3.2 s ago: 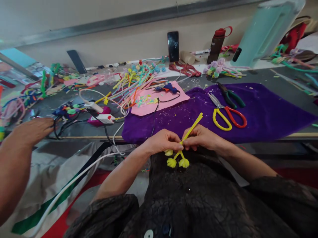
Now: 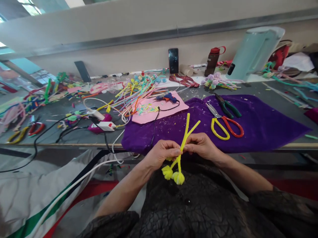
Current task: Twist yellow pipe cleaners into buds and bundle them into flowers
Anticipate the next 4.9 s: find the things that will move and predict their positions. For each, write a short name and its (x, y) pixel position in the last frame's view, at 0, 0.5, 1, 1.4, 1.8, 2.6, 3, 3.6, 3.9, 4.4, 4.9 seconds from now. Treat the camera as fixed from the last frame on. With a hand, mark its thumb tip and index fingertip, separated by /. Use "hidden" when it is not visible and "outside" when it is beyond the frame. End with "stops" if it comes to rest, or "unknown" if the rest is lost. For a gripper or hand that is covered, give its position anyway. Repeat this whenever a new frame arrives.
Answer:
yellow pipe cleaner flower bunch: (181, 151) (182, 149) (179, 141) (181, 138) (181, 137) (182, 144) (179, 136) (180, 136) (178, 137) (178, 140) (178, 141)
left hand: (182, 152)/(180, 154) (182, 150)/(181, 153) (178, 143)/(178, 144) (179, 140)/(179, 141) (180, 140)/(180, 141) (183, 143)/(180, 149) (180, 139)/(178, 143) (179, 138)/(179, 140) (178, 138)/(179, 140) (178, 141)/(176, 142) (176, 140)/(178, 145)
right hand: (183, 149)/(184, 150) (183, 146)/(184, 148) (194, 135)/(197, 125) (183, 139)/(183, 139) (182, 137)/(182, 139) (182, 141)/(181, 140) (181, 136)/(179, 134) (182, 132)/(185, 137) (182, 137)/(182, 141) (182, 140)/(182, 143) (181, 141)/(181, 143)

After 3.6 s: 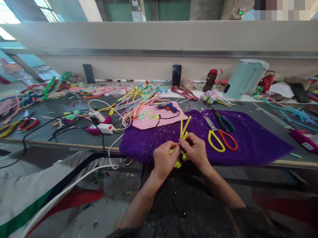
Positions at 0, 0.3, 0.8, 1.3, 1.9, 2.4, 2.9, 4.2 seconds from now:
yellow pipe cleaner flower bunch: (180, 144) (178, 146) (178, 148) (178, 149) (179, 149) (183, 161) (186, 156) (177, 114)
left hand: (179, 146)/(179, 149) (178, 147)/(178, 148) (177, 149)/(176, 150) (176, 148)/(177, 153) (180, 149)/(176, 156) (183, 161)/(183, 168) (188, 156)/(186, 160) (178, 117)/(178, 119)
right hand: (181, 141)/(185, 146) (182, 145)/(181, 149) (182, 148)/(182, 152) (181, 149)/(181, 151) (182, 151)/(182, 150) (186, 161)/(185, 160) (188, 154)/(191, 157) (176, 113)/(180, 115)

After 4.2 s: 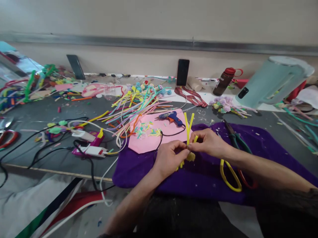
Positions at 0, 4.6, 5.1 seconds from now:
right hand: (187, 148)/(191, 149) (176, 77)/(185, 74) (182, 74)/(192, 71)

